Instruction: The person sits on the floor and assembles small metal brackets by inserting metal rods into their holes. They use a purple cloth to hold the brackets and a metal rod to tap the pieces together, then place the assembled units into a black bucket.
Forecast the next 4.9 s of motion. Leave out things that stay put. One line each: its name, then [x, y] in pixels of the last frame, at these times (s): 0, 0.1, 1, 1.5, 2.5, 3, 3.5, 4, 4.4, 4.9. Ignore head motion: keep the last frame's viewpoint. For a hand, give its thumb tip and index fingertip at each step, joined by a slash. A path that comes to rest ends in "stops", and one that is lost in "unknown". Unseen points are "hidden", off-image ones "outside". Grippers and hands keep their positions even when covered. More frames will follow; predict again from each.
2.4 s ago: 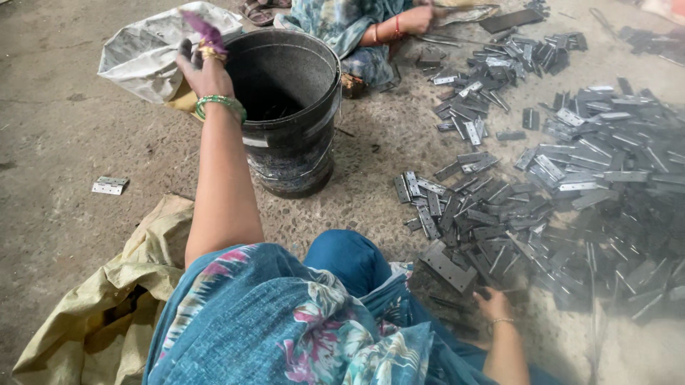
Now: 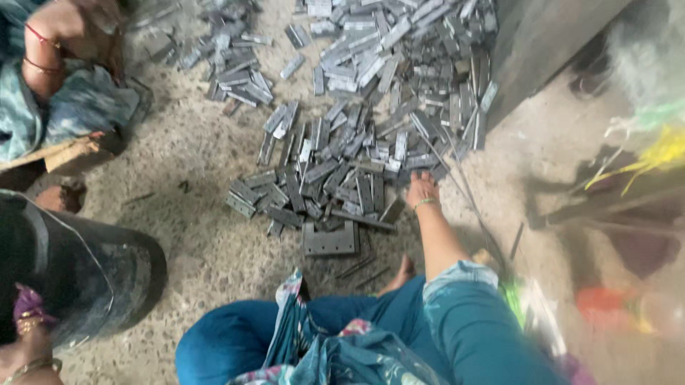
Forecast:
black bucket: hidden hidden [43, 254] outside [77, 278] stops
thick metal tapping rod: [362, 219] [362, 219] [362, 219] [362, 219] [362, 219] [362, 219] [358, 218] [369, 199] [425, 185] [420, 208]
steel hinge: hidden hidden [344, 175] [333, 225] [306, 258] [295, 269] [224, 287] [239, 272] [245, 273] [249, 273]
right hand: [404, 192]/[415, 169] [405, 188]/[420, 162] [345, 183]/[336, 189] [329, 225]/[334, 222] [310, 242]/[313, 257] [307, 270]/[307, 275] [373, 217]/[371, 212] [384, 207]/[392, 196] [415, 203]/[430, 186] [369, 198]/[383, 192]

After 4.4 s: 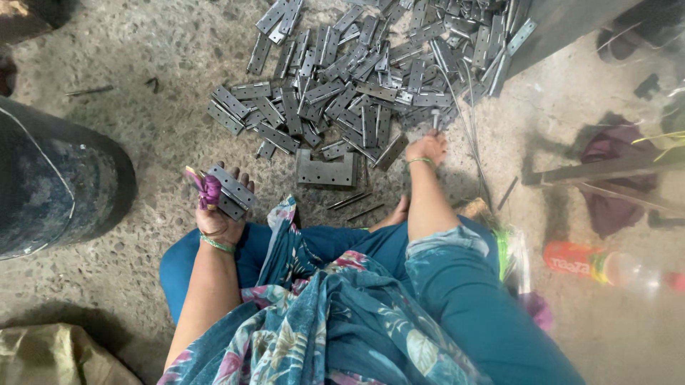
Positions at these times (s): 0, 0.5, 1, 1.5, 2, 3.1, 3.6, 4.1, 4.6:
thick metal tapping rod: [436, 124] [424, 148] stops
steel hinge: [229, 191] [233, 193] [236, 187] [245, 183] [261, 185] [254, 188] [252, 175] [248, 168] [254, 170]
steel hinge: [375, 125] [368, 125] [346, 119] [324, 166] [279, 195] [253, 190] [254, 182] [250, 179] [254, 185]
steel hinge: [391, 152] [391, 152] [391, 152] [391, 152] [391, 152] [396, 146] [390, 133] [361, 117] [342, 152]
left hand: [209, 185]/[221, 165] [213, 182]/[226, 167] [214, 178]/[231, 160] [224, 172]/[237, 154] [276, 184]/[273, 174] [248, 176]/[258, 171] [247, 167]/[258, 155] [242, 161]/[249, 148] [247, 162]/[252, 143]
right hand: [413, 143]/[432, 126] [366, 130]/[381, 126] [363, 120]/[356, 122] [336, 167]/[339, 157] [294, 186]/[295, 178] [380, 146]/[409, 136] [385, 139]/[397, 138] [353, 117]/[351, 113] [334, 146]/[332, 155]

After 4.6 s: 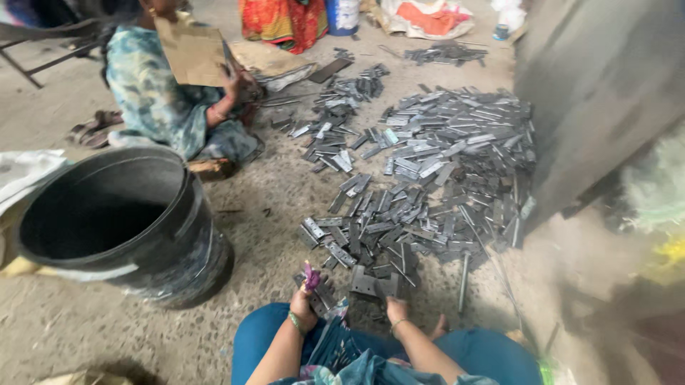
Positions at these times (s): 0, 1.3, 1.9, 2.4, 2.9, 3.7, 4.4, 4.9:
steel hinge: [390, 288] [349, 287] [349, 298] [349, 303] [346, 299] [360, 280] [318, 289] [324, 299]
left hand: [313, 283]/[320, 270] [334, 282]/[329, 277] [336, 290]/[328, 275] [336, 290]/[332, 280] [331, 287]/[330, 277] [330, 281]/[326, 276] [324, 277]/[338, 278] [326, 293]/[336, 288]
right hand: [383, 284]/[381, 293] [352, 286]/[355, 289] [355, 286]/[354, 286] [356, 291]/[351, 292] [357, 291]/[350, 292] [369, 284]/[368, 281] [320, 317]/[320, 307] [405, 296]/[407, 286]

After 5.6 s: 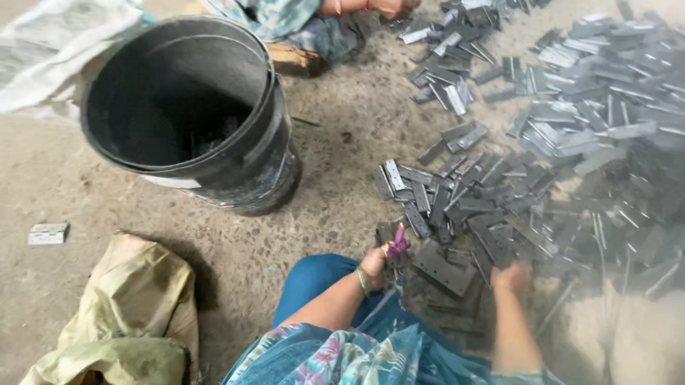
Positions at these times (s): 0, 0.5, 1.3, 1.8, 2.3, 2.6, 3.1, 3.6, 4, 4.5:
steel hinge: [389, 246] [390, 243] [389, 235] [391, 237] [395, 233] [393, 233] [398, 240] [397, 248] [406, 249] [403, 244]
steel hinge: [496, 249] [476, 229] [455, 243] [447, 260] [421, 267] [409, 265] [418, 261] [423, 274] [431, 276] [463, 254]
left hand: [398, 243]/[408, 244] [396, 235]/[406, 234] [396, 233]/[406, 230] [399, 234]/[403, 231] [409, 244]/[408, 233] [410, 246]/[403, 231] [410, 251]/[406, 234] [411, 263]/[406, 240] [418, 267]/[415, 245] [403, 240]/[415, 239]
right hand: [491, 262]/[513, 258] [487, 237]/[477, 238] [458, 252]/[453, 250] [445, 256]/[446, 256] [430, 255]/[424, 257] [419, 263]/[418, 258] [432, 260]/[434, 256] [442, 270]/[437, 263] [446, 275]/[439, 270] [483, 262]/[479, 256]

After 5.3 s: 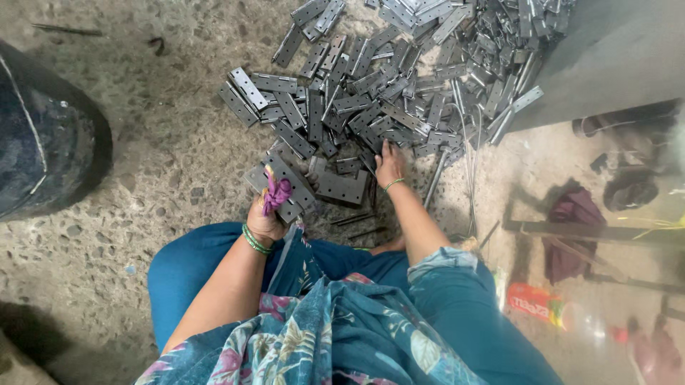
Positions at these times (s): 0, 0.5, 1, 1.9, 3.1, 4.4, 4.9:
steel hinge: [287, 185] [271, 180] [275, 174] [287, 167] hidden hidden hidden
steel hinge: [375, 140] [378, 138] [352, 164] [316, 173] [289, 181] [270, 171] [278, 162]
steel hinge: hidden hidden hidden hidden hidden [378, 149] [346, 179]
left hand: [273, 185]/[285, 173] [281, 181]/[276, 164] [267, 168]/[275, 155] [310, 169]/[303, 154] [269, 174]/[289, 166] [269, 168]/[267, 156] [259, 161]/[265, 153]
right hand: [371, 148]/[384, 124] [389, 136]/[378, 137] [357, 170]/[350, 170] [323, 184]/[324, 174] [309, 223]/[307, 202] [381, 159]/[373, 159] [351, 174]/[354, 163]

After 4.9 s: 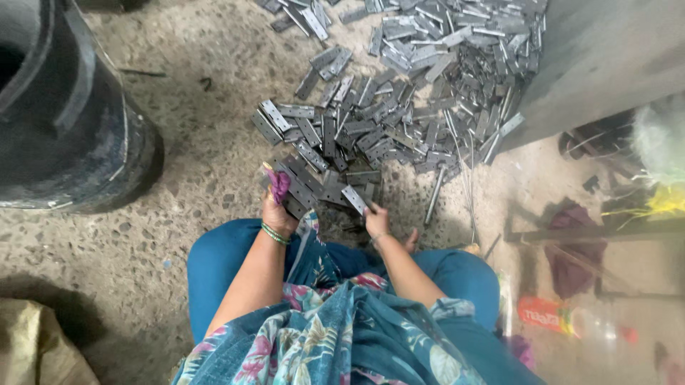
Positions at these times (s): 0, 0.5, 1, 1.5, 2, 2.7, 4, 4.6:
steel hinge: [296, 182] [291, 183] [287, 187] [291, 187] [305, 186] [304, 186] [311, 187] hidden
steel hinge: [355, 200] [355, 192] [372, 176] [360, 189] [330, 185] [331, 187] [332, 168] [349, 193]
left hand: [280, 180]/[285, 175] [284, 175]/[288, 171] [279, 173]/[288, 169] [282, 172]/[289, 168] [308, 182]/[307, 170] [310, 181]/[304, 165] [290, 177]/[303, 173] [364, 211]/[353, 199]
right hand: [360, 195]/[362, 186] [358, 188]/[351, 200] [367, 181]/[359, 187] [357, 187]/[356, 190] [331, 197]/[334, 185] [332, 200]/[336, 187] [346, 194]/[346, 181] [355, 225]/[354, 207]

